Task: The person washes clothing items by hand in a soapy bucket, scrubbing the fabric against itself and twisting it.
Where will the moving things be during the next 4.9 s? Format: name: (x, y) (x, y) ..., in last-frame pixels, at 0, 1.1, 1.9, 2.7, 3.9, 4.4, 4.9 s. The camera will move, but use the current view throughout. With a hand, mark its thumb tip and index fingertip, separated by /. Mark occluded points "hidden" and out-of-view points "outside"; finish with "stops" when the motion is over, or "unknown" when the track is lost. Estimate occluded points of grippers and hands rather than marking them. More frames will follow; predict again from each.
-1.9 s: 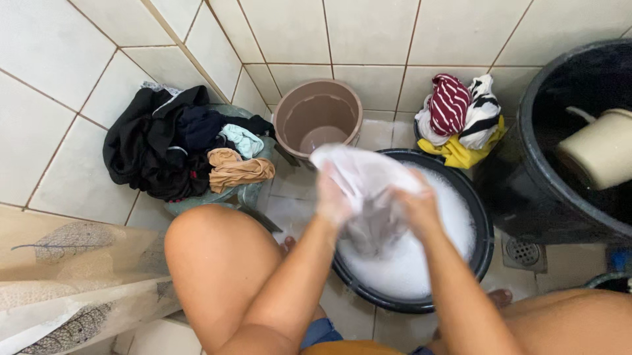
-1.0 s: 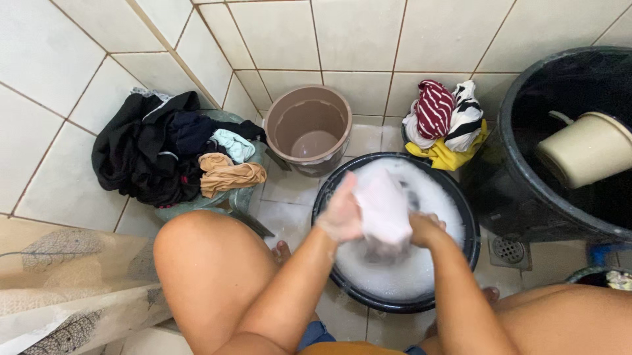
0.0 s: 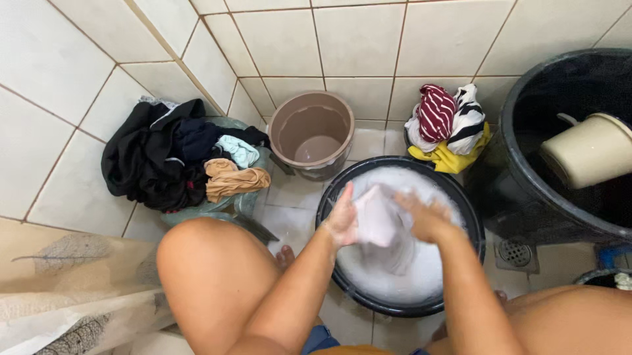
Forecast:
white garment: (381, 222) (382, 224) (361, 244) (367, 200) (381, 225) (387, 238) (381, 237)
left hand: (342, 179)/(383, 188) (374, 205)/(388, 210) (360, 211)/(392, 215) (334, 165)/(368, 163) (381, 205)/(400, 210) (390, 224)/(402, 227) (386, 226)/(398, 223)
right hand: (401, 223)/(402, 194) (357, 211)/(365, 206) (374, 198)/(374, 201) (399, 213)/(397, 211) (355, 202)/(365, 213) (375, 192)/(378, 186) (385, 194)/(390, 195)

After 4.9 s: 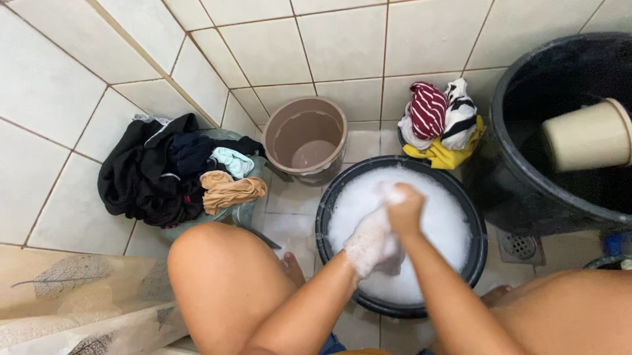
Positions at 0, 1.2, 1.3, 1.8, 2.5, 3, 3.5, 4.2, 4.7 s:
white garment: (383, 235) (373, 230) (368, 227) (369, 224) (363, 227) (379, 233) (386, 235) (386, 207) (368, 222)
left hand: (387, 223)/(399, 220) (370, 203)/(392, 203) (368, 206)/(388, 206) (353, 191)/(366, 192) (371, 196)/(388, 196) (366, 194)/(382, 194) (389, 223)/(403, 220) (353, 182)/(367, 186) (375, 198)/(391, 195)
right hand: (385, 191)/(390, 193) (353, 216)/(353, 222) (373, 194)/(375, 207) (391, 224)/(390, 207) (358, 202)/(367, 208) (378, 209)/(376, 208) (366, 197)/(372, 197) (418, 172)/(409, 180) (368, 199)/(376, 208)

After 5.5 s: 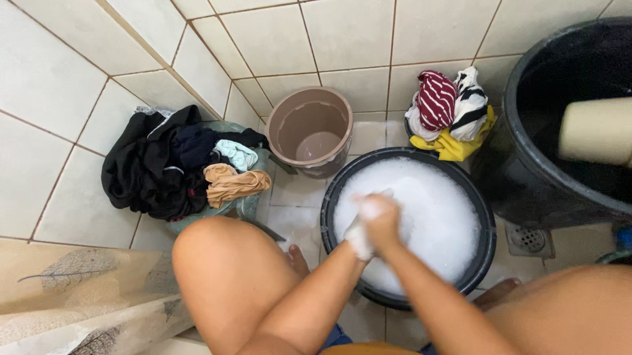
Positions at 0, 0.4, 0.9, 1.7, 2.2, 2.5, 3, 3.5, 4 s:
white garment: (363, 229) (373, 210) (364, 210) (385, 207) (375, 222) (383, 219) (394, 199) (380, 216) (390, 226)
left hand: (385, 203)/(396, 206) (368, 184)/(376, 187) (370, 177)/(383, 191) (392, 215)/(397, 222) (373, 203)/(389, 207) (378, 204)/(387, 205) (370, 183)/(384, 184) (376, 179)/(388, 183) (379, 204)/(387, 205)
right hand: (359, 198)/(364, 185) (370, 189)/(374, 182) (353, 192)/(362, 201) (383, 180)/(383, 170) (360, 193)/(368, 193) (365, 194)/(370, 200) (430, 158)/(425, 170) (356, 195)/(369, 211) (380, 201)/(376, 188)

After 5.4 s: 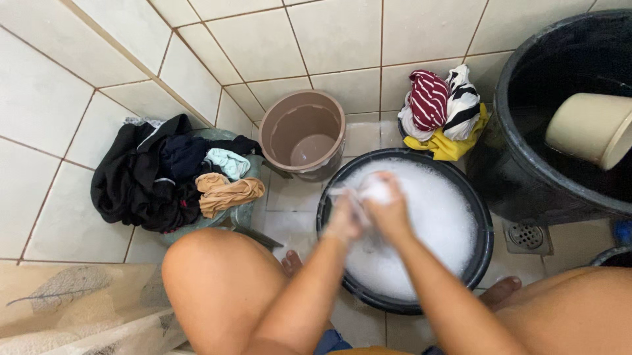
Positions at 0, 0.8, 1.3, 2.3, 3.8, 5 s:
white garment: (367, 202) (378, 211) (363, 227) hidden (355, 234) (380, 269)
left hand: (346, 183)/(371, 185) (336, 172)/(380, 176) (371, 193)/(394, 194) (379, 264)/(372, 261) (349, 170)/(377, 171) (423, 185)/(427, 185)
right hand: (363, 202)/(374, 181) (407, 194)/(393, 176) (352, 203)/(359, 202) (408, 270)/(416, 263) (404, 182)/(386, 172) (372, 234)/(371, 232)

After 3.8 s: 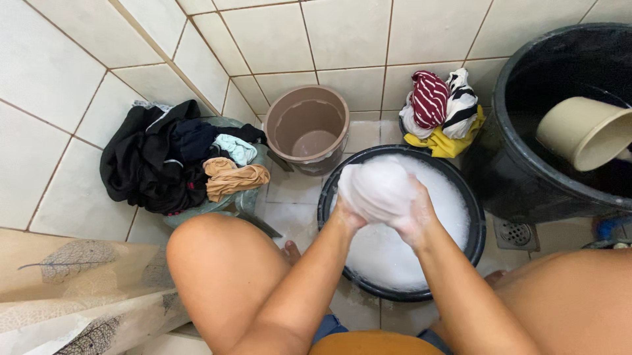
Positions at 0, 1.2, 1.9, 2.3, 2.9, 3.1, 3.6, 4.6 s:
white garment: (377, 192) (396, 201) (402, 140) (457, 73) (464, 86) stops
tan garment: (234, 177) (234, 177) (234, 177) (234, 177) (234, 177) (234, 177) (300, 180) (347, 206)
light blue garment: (235, 148) (235, 148) (235, 148) (235, 148) (235, 148) (265, 150) (336, 154) (337, 217)
left hand: (351, 162)/(379, 163) (422, 178)/(425, 178) (369, 124)/(385, 124) (366, 139)/(371, 133) (336, 107)/(343, 107) (335, 96)/(341, 98) (298, 135)/(297, 134) (329, 199)/(327, 186)
right hand: (405, 172)/(388, 164) (375, 217)/(375, 215) (432, 137)/(425, 133) (478, 89)/(463, 82) (419, 113)/(416, 117) (376, 122)/(373, 123) (315, 197)/(310, 148) (365, 201)/(362, 185)

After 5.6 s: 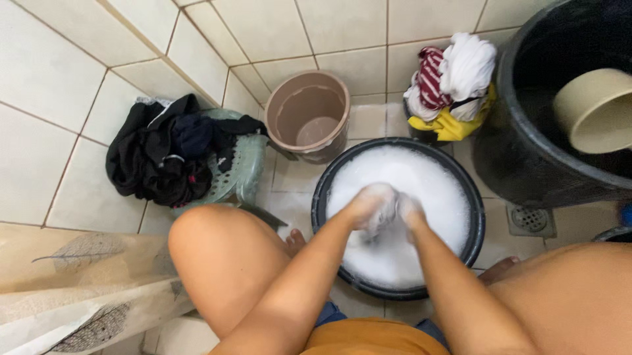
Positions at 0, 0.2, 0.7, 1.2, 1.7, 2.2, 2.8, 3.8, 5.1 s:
small black garment: (385, 212) (374, 206) (373, 201) (391, 195) (394, 209) (381, 195) (399, 198) (389, 216) (404, 204)
left hand: (389, 192)/(399, 193) (361, 178)/(371, 175) (372, 177)/(381, 178) (364, 162)/(382, 175) (370, 176)/(387, 177) (379, 162)/(391, 173) (391, 178)/(402, 189) (389, 176)/(401, 184) (403, 193)/(417, 198)
right hand: (394, 205)/(396, 204) (385, 195)/(386, 194) (387, 185)/(388, 186) (427, 140)/(425, 155) (366, 175)/(374, 186) (391, 161)/(394, 174) (408, 144)/(417, 155) (374, 156)/(383, 172) (419, 132)/(426, 148)

